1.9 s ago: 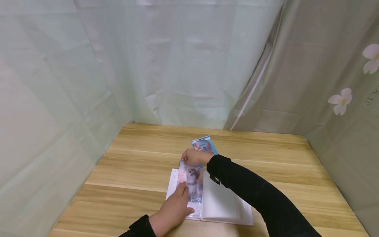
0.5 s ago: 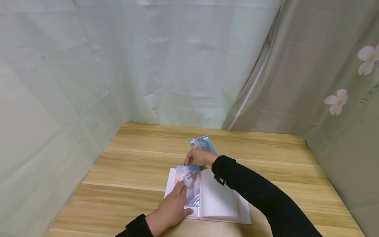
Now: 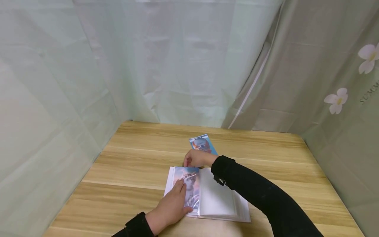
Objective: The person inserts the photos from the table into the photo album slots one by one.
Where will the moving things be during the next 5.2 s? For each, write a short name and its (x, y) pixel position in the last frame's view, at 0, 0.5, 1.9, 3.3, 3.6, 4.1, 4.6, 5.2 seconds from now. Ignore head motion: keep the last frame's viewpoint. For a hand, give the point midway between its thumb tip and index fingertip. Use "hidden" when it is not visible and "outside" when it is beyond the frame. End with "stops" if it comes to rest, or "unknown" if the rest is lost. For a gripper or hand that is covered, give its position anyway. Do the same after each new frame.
right hand: (182, 167) (182, 169) (188, 160) (204, 156) (204, 155) (204, 155) (203, 155) (207, 148)

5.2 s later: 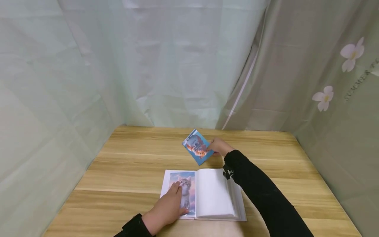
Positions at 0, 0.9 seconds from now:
blue hamster photo: (198, 147) (210, 138)
right hand: (202, 150) (211, 131)

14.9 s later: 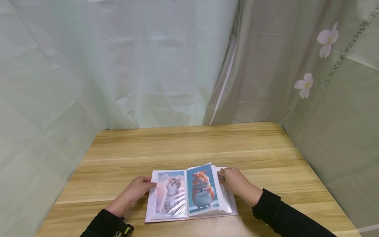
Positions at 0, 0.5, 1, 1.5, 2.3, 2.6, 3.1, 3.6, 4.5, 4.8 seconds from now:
kitten photo: (171, 192) (172, 190) (178, 187) (190, 187) hidden hidden hidden hidden hidden hidden
white photo album: (189, 192) (191, 191) (196, 190) (204, 191) (207, 189) (207, 190) (208, 191) stops
left hand: (148, 183) (153, 180) (168, 174) (186, 172) (197, 183) (198, 187) (199, 188) (200, 189) (189, 182) (191, 188)

